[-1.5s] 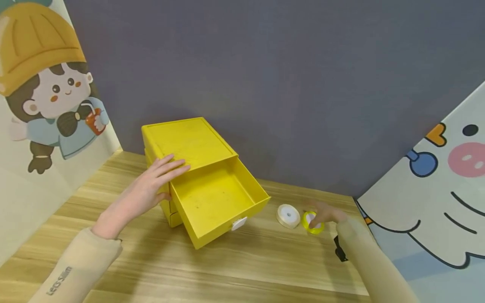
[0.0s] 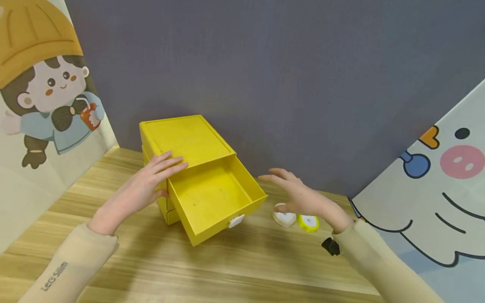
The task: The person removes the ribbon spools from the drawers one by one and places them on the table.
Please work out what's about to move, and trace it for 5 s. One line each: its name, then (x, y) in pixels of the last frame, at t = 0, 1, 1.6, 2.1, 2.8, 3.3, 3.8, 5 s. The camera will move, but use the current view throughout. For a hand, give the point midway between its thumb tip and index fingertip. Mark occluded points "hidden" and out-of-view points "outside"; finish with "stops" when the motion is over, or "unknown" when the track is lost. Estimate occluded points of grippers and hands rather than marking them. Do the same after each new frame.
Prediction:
yellow top drawer with white handle: (218, 203) (218, 203) (218, 203) (220, 198) (219, 195) (216, 190) (214, 188) (209, 180)
right hand: (270, 195) (238, 222) (234, 231) (231, 224) (230, 217) (228, 206) (224, 201) (214, 187)

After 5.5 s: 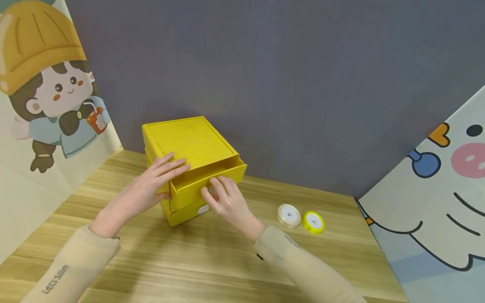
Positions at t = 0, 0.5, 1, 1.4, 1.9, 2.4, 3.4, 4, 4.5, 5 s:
right hand: (210, 188) (208, 184) (204, 181) (204, 181) (203, 179) (204, 179) (203, 176) (202, 178) (204, 184) (204, 194)

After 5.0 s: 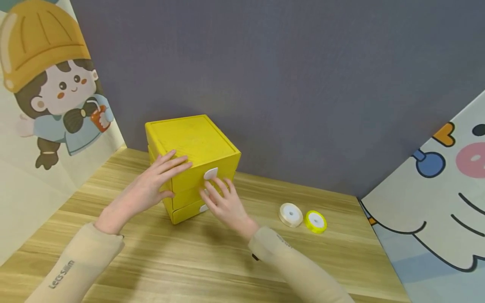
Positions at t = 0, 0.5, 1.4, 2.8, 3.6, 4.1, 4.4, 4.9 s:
yellow middle drawer with white handle: (202, 194) (202, 194) (203, 193) (208, 197) (211, 203) (212, 205) (213, 207) (215, 211)
right hand: (206, 193) (206, 196) (205, 192) (213, 204) (217, 216) (221, 222) (223, 224) (226, 233)

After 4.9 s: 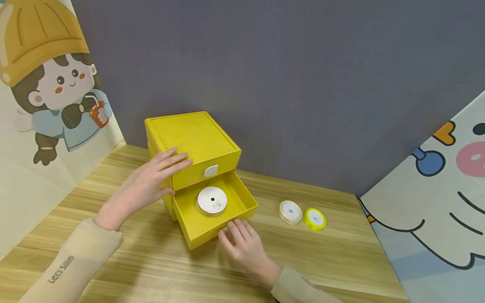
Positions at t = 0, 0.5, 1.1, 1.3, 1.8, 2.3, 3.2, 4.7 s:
right hand: (227, 231) (230, 240) (232, 241) (233, 240) (232, 233) (221, 222) (210, 217) (206, 209)

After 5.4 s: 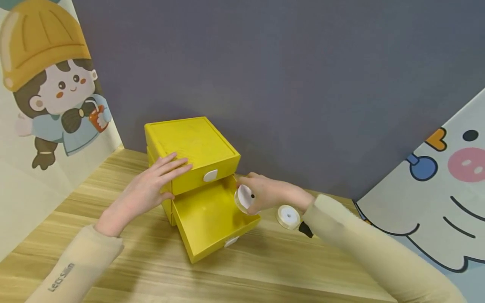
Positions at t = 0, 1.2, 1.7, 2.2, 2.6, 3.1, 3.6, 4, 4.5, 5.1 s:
large white ribbon spool: (249, 198) (299, 230) (294, 239) (291, 243) stops
right hand: (243, 202) (292, 233) (289, 241) (285, 246) (285, 248) (283, 247) (283, 247) (284, 239) (277, 223) (252, 231)

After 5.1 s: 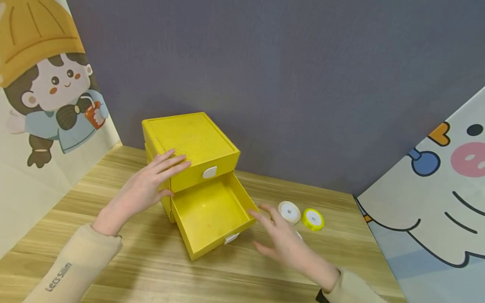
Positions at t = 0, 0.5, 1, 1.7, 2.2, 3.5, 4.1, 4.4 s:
yellow middle drawer with white handle: (215, 214) (215, 214) (215, 214) (216, 213) (213, 208) (204, 194) stops
right hand: (253, 229) (232, 247) (228, 254) (227, 246) (223, 231) (204, 197) (203, 193) (203, 192)

